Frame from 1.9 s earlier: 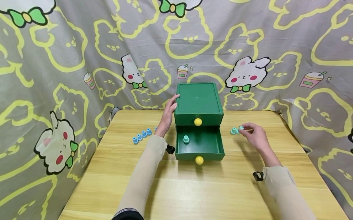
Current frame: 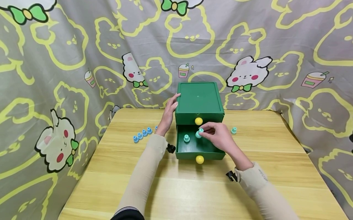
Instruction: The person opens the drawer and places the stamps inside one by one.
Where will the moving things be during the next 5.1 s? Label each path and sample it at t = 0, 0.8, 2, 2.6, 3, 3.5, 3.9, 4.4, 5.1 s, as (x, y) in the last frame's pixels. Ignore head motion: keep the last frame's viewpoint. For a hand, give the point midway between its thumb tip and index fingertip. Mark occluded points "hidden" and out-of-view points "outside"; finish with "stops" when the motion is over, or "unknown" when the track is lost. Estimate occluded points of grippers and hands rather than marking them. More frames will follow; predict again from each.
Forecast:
mint green stamp: (199, 133) (195, 137) (195, 141) stops
right hand: (200, 133) (194, 137) (195, 141) (196, 139) (205, 133) (228, 124) (236, 120) (238, 123) (234, 129)

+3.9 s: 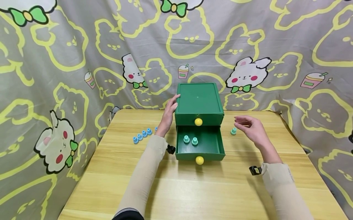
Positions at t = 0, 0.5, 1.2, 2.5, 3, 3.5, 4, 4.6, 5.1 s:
mint green stamp: (234, 131) (234, 131) (234, 131) (236, 128) (235, 126) (232, 125) (225, 126) (209, 131) (202, 133)
right hand: (236, 120) (237, 124) (234, 130) (237, 127) (236, 125) (234, 123) (226, 124) (210, 131) (202, 133)

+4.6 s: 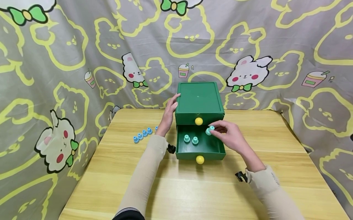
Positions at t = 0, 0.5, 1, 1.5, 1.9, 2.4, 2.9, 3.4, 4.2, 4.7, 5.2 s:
mint green stamp: (210, 130) (202, 132) (201, 134) stops
right hand: (211, 130) (203, 132) (201, 135) (200, 136) (200, 137) (200, 137) (200, 138) (200, 138) (202, 138) (202, 155) (202, 161)

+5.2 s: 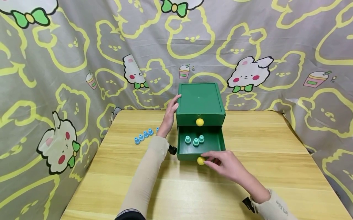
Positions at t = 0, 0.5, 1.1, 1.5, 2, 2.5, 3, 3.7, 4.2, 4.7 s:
green drawer with yellow knob: (201, 151) (201, 151) (201, 151) (201, 151) (201, 151) (201, 149) (201, 145) (201, 142) (201, 140) (200, 138)
right hand: (203, 162) (202, 165) (201, 165) (201, 165) (201, 164) (201, 162) (201, 157) (201, 151) (201, 148) (201, 146)

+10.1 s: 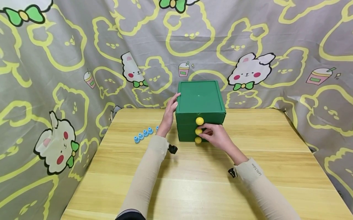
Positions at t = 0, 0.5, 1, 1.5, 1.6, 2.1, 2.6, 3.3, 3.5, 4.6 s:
right hand: (199, 134) (198, 134) (199, 134) (200, 135) (202, 137) (206, 141) (197, 142) (197, 141) (196, 142) (196, 146)

